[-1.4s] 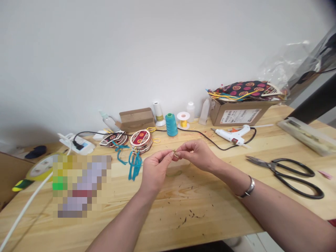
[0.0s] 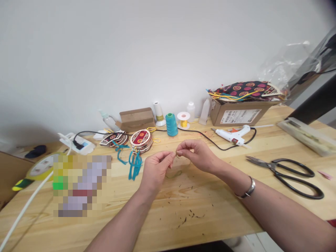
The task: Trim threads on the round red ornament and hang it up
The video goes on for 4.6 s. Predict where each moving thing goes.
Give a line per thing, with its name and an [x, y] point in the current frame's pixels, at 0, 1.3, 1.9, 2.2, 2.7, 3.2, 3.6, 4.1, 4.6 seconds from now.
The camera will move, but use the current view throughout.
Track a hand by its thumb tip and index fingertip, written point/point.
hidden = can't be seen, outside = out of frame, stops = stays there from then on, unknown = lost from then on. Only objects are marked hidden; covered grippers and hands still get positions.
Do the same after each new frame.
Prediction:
left hand: [176, 153]/[176, 159] [174, 151]/[172, 161] [175, 152]/[176, 161] [174, 152]/[176, 162] [175, 152]/[176, 160] [174, 152]/[176, 159] [172, 151]/[176, 158] [175, 152]/[178, 160] [175, 153]/[175, 165]
right hand: [178, 151]/[177, 155] [178, 149]/[181, 160] [177, 152]/[176, 155] [178, 152]/[178, 155] [178, 152]/[176, 157] [175, 156]/[177, 163] [178, 151]/[181, 156] [179, 148]/[180, 152] [178, 151]/[177, 154]

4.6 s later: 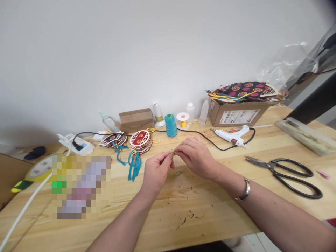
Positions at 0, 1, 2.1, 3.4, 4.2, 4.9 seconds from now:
left hand: [174, 153]/[174, 166] [173, 153]/[173, 164] [173, 152]/[177, 158] [172, 151]/[172, 159] [179, 157]/[180, 162] [178, 155]/[176, 161]

